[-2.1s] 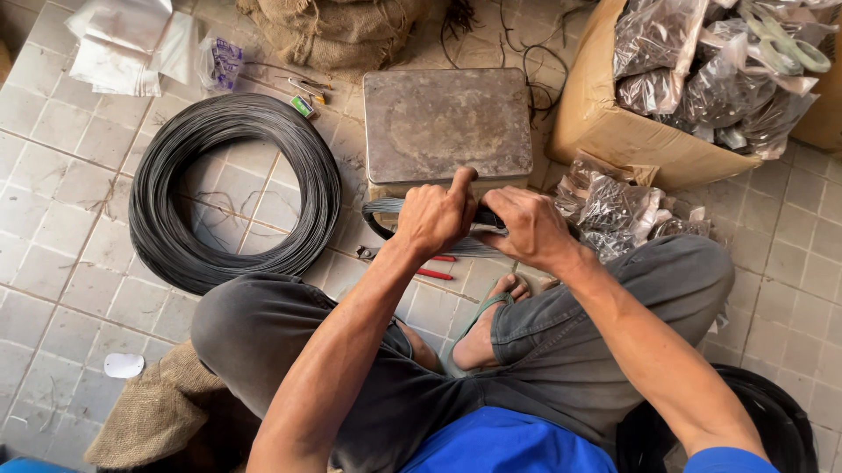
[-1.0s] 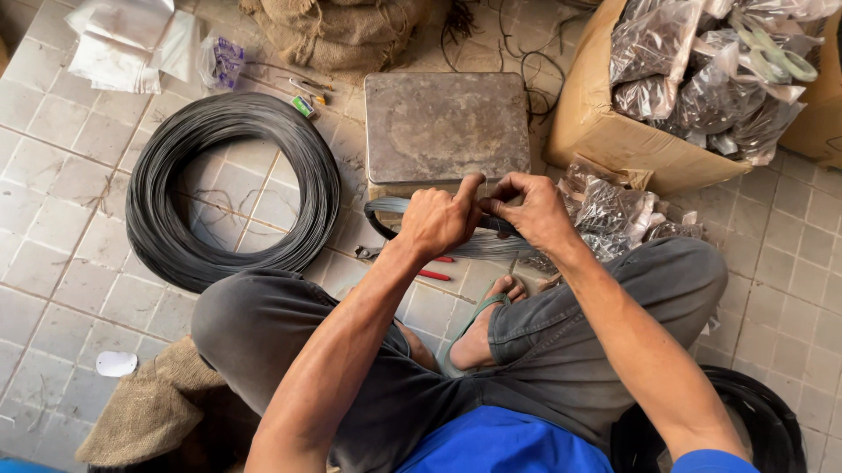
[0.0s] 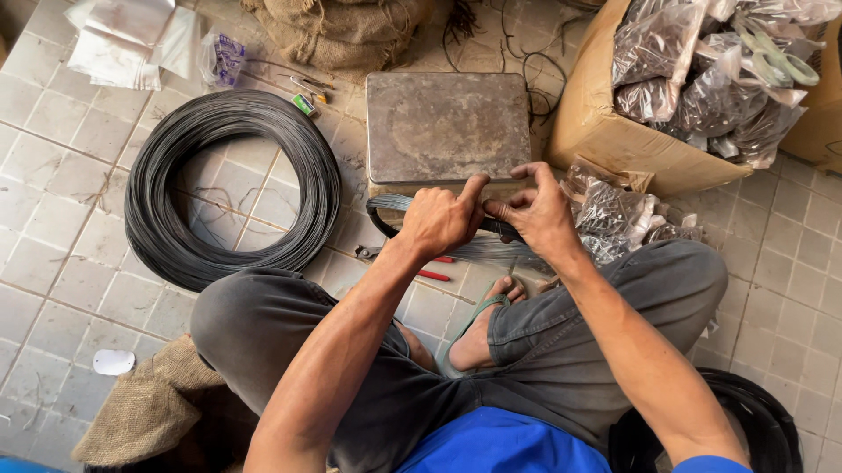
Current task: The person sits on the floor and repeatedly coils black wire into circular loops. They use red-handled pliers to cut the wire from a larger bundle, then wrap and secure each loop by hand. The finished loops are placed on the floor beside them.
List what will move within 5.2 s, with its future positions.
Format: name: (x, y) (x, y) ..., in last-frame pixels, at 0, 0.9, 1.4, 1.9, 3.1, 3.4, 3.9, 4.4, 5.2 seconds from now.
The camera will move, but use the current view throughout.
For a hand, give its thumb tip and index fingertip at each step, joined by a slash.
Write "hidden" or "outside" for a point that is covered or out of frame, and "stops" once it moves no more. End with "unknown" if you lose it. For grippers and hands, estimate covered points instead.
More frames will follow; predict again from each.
small black wire coil: (460, 229) (455, 227) (455, 224) (459, 223) (455, 216) (447, 217) (459, 202) (455, 193) (440, 185)
left hand: (479, 209)/(481, 185) (475, 200)/(476, 181) (465, 198)/(470, 173) (469, 195)/(471, 172) (475, 178)/(449, 188) (491, 190)/(445, 209) (433, 147)/(413, 162) (440, 228)/(397, 182) (279, 258)/(266, 255)
right hand: (484, 204)/(515, 177) (489, 202)/(494, 225) (465, 224)/(478, 219) (474, 219)/(478, 198) (508, 209)/(531, 209) (476, 209)/(502, 204) (516, 153)/(523, 153) (465, 125)/(478, 108) (418, 304)/(412, 274)

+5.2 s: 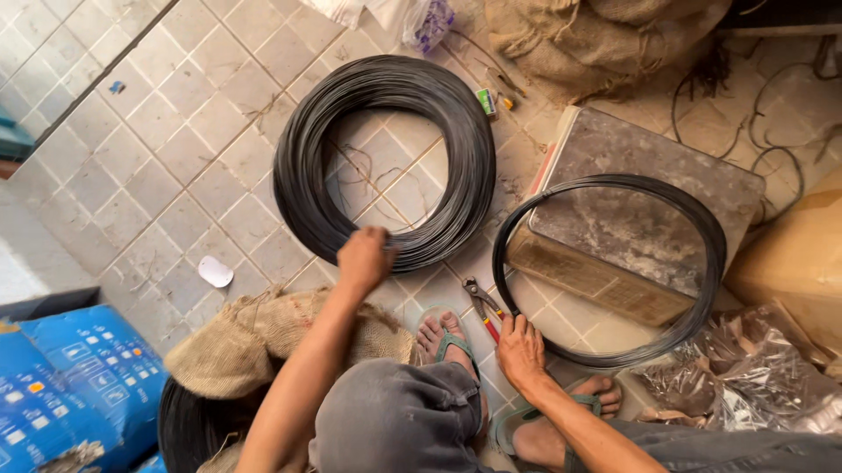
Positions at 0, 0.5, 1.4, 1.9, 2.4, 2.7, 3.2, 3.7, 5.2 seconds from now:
red-handled pliers: (487, 311) (481, 344) (492, 318) (490, 230) (496, 229) (500, 233) (477, 276) (438, 287) (460, 287)
short piece of thin tie wire: hidden hidden (445, 206) (467, 224) (465, 227) (462, 228) (453, 216) hidden (391, 258)
left hand: (397, 249)/(386, 239) (474, 207)/(466, 206) (448, 199)/(451, 210) (466, 228)/(459, 235) (464, 235)/(455, 241) (459, 237)/(451, 241) (452, 211)/(455, 222) (523, 299)/(513, 298) (365, 251)/(383, 251)
right hand: (500, 347)/(510, 316) (501, 353)/(503, 353) (489, 335)/(487, 327) (493, 254)/(480, 218) (491, 240)/(496, 207) (484, 225)/(488, 226) (465, 279)/(466, 259) (442, 288)/(437, 276) (454, 304)/(443, 283)

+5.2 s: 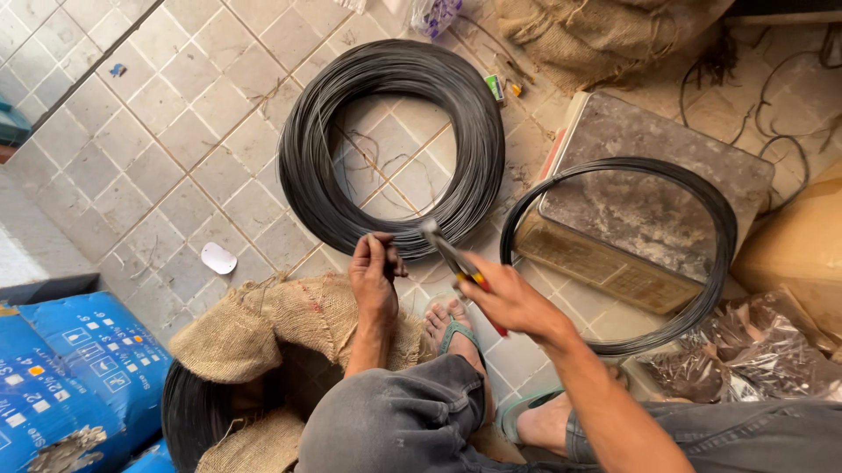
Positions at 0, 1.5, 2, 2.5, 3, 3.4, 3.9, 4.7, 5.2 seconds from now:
red-handled pliers: (467, 273) (463, 247) (469, 164) (464, 155) (467, 160) (468, 161) (468, 162) (466, 170) (467, 198)
short piece of thin tie wire: (397, 244) (347, 148) (394, 211) (406, 214) (409, 215) (409, 216) (409, 217) (405, 222) (341, 245)
left hand: (371, 237)/(389, 237) (340, 171)/(354, 177) (366, 235)/(376, 236) (381, 255)/(390, 258) (386, 257)/(394, 259) (384, 259)/(393, 261) (384, 262)/(392, 264) (380, 263)/(388, 265) (326, 245)/(340, 248)
right hand: (462, 289)/(450, 269) (451, 247)/(444, 223) (459, 162)/(456, 137) (452, 147)/(453, 135) (455, 151)/(451, 142) (457, 149)/(450, 142) (455, 151)/(448, 145) (453, 155)/(447, 159) (458, 188)/(465, 175)

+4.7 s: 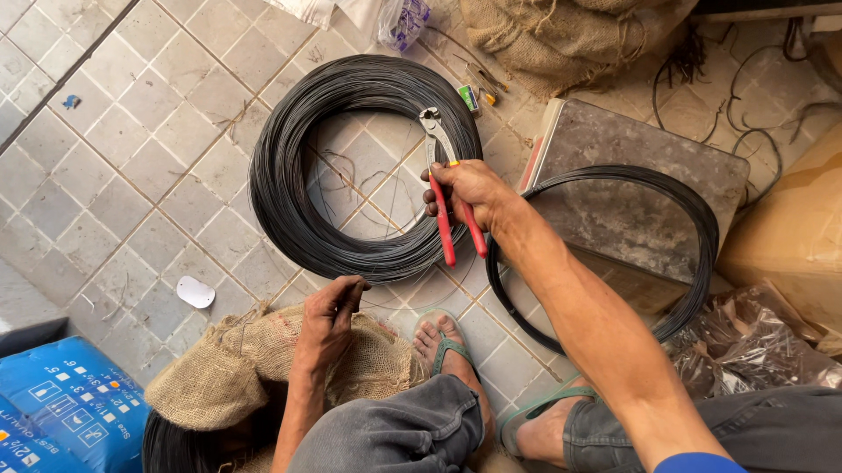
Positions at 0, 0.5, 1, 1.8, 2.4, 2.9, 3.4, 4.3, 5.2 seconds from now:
small black wire coil: (601, 263) (601, 263) (601, 263) (609, 258) (591, 265) (616, 327) (599, 340) (607, 342) (636, 327)
red-handled pliers: (446, 179) (449, 207) (413, 239) (427, 234) stops
short piece of thin tie wire: (385, 242) (320, 271) (381, 262) (607, 274) (796, 284) (741, 342) (695, 346) (719, 354) (688, 326)
left hand: (362, 286)/(370, 287) (304, 272)/(319, 274) (376, 270)/(385, 269) (625, 218)/(639, 176) (652, 231)/(652, 216) (650, 326)/(666, 302) (669, 362)/(652, 331) (701, 344)/(628, 341) (723, 343)/(653, 334)
right hand: (431, 167)/(425, 171) (438, 201)/(444, 186) (455, 192)/(419, 181) outside (817, 289)/(823, 292) (752, 340)/(760, 339) (705, 346)/(710, 345) (729, 355)/(741, 351) (674, 341)/(684, 334)

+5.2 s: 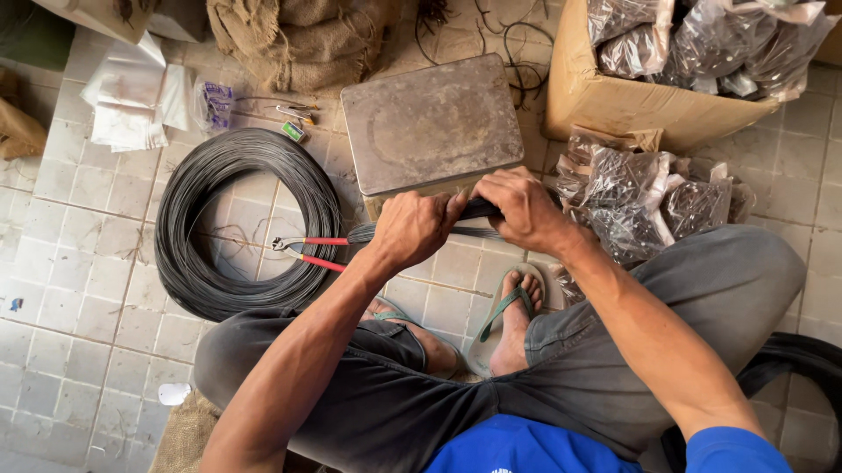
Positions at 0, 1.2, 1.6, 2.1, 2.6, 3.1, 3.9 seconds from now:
short piece of thin tie wire: (470, 200) (451, 188) (443, 184) (459, 184) (448, 225) (488, 180) (461, 212)
left hand: (466, 197)/(443, 220) (463, 206)/(444, 214) (457, 202)/(439, 207) (477, 200)/(467, 213) (470, 193)/(459, 216) (480, 204)/(462, 204) (464, 203)/(453, 225)
right hand: (488, 216)/(486, 207) (442, 184)/(461, 190) (430, 182)/(449, 186) (452, 182)/(462, 181) (442, 226)/(441, 218) (504, 172)/(512, 169) (466, 226)/(455, 232)

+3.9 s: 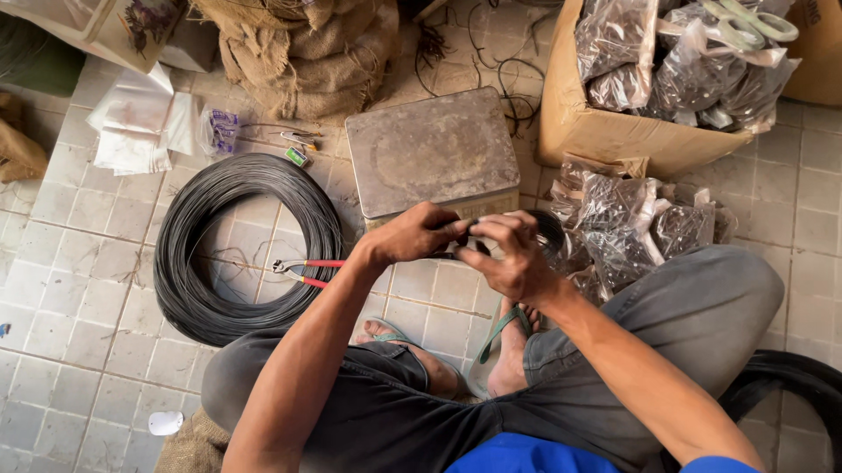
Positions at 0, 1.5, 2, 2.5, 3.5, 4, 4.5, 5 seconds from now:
short piece of thin tie wire: (466, 234) (472, 196) (463, 222) (474, 211) (474, 223) (473, 220) (475, 225) (476, 226)
left hand: (467, 226)/(456, 247) (493, 238)/(491, 223) (459, 233)/(456, 240) (477, 222)/(462, 230) (474, 212)/(469, 203) (468, 201)/(467, 193) (457, 194)/(459, 180) (456, 193)/(461, 183)
right hand: (470, 248)/(460, 253) (477, 192)/(490, 188) (458, 245)/(449, 244) (475, 215)/(480, 214) (485, 252)/(461, 224) (461, 236)/(458, 220) (453, 241)/(461, 228) (454, 247)/(455, 220)

